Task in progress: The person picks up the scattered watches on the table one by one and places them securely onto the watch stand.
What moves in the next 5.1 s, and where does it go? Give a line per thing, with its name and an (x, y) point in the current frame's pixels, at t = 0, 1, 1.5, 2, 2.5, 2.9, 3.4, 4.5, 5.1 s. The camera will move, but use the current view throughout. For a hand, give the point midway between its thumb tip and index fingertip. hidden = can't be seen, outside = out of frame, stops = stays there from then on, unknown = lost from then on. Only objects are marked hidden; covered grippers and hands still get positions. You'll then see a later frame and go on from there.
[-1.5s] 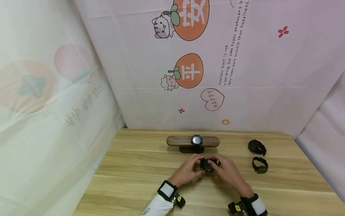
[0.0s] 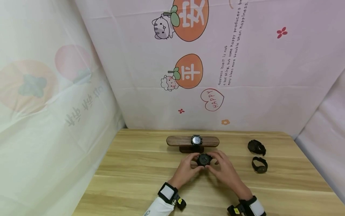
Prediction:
chunky black digital watch: (204, 160) (205, 160) (205, 159) (204, 160) (204, 161) (204, 161) (204, 160) (210, 156) (215, 154)
left hand: (205, 161) (206, 160) (205, 161) (206, 159) (207, 161) (207, 161) (207, 160) (195, 150) (179, 141)
right hand: (210, 160) (211, 160) (212, 159) (211, 159) (211, 160) (208, 161) (208, 160) (213, 157) (218, 153)

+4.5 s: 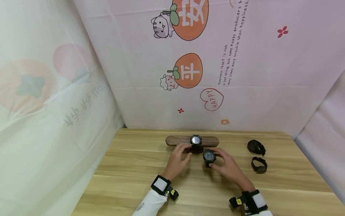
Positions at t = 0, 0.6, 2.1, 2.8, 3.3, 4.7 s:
chunky black digital watch: (209, 157) (214, 154) (222, 149) (222, 145) (221, 144) (216, 143)
left hand: (195, 150) (179, 141) (175, 140) stops
right hand: (212, 157) (217, 153) (225, 149) (225, 145) (224, 143) (220, 143)

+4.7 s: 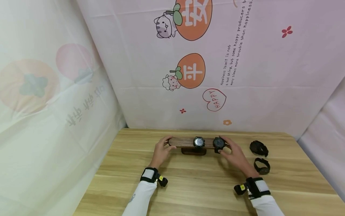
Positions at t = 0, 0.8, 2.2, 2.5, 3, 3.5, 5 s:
chunky black digital watch: (218, 143) (215, 143) (210, 142) stops
left hand: (178, 141) (178, 142) (178, 142) (177, 141) (178, 142) (178, 142) (189, 161)
right hand: (222, 143) (219, 142) (214, 142) (214, 142) (215, 142) (223, 145) (262, 165)

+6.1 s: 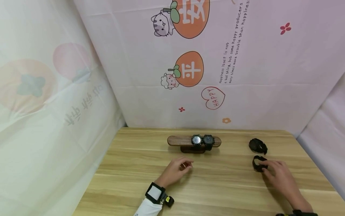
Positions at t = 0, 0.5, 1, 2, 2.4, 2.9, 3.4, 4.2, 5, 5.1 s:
slim black round-faced watch: (260, 164) (255, 164) (244, 163) (225, 163) (218, 163) (210, 163) (205, 163) (204, 161) (202, 160) (202, 159)
left hand: (196, 165) (198, 165) (200, 166) (204, 166) (205, 165) (208, 164) (208, 164) (207, 162) (204, 160) (203, 159)
right hand: (265, 166) (259, 166) (249, 164) (230, 163) (222, 162) (214, 161) (209, 161) stops

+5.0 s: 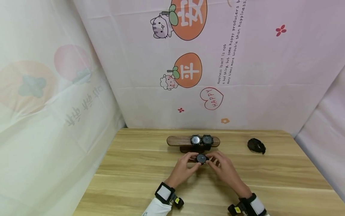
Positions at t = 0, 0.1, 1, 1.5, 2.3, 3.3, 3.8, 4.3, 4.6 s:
slim black round-faced watch: (201, 159) (201, 159) (202, 160) (201, 161) (200, 162) (198, 162) (196, 161) (190, 157) (184, 153)
left hand: (203, 159) (202, 159) (202, 162) (202, 162) (203, 162) (201, 162) (199, 161) (193, 157) (187, 153)
right hand: (209, 159) (209, 159) (205, 161) (205, 162) (204, 162) (221, 143) (218, 142) stops

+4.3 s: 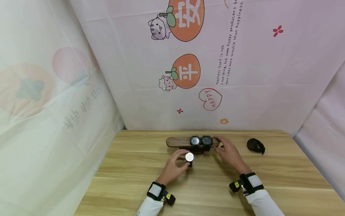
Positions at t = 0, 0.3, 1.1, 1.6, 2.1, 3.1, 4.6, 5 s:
slim black round-faced watch: (189, 158) (183, 154) (173, 151) (168, 149) (165, 146) (165, 142) (170, 141) (171, 141)
left hand: (192, 158) (186, 154) (176, 150) (172, 148) (168, 146) (169, 142) (173, 141) (174, 141)

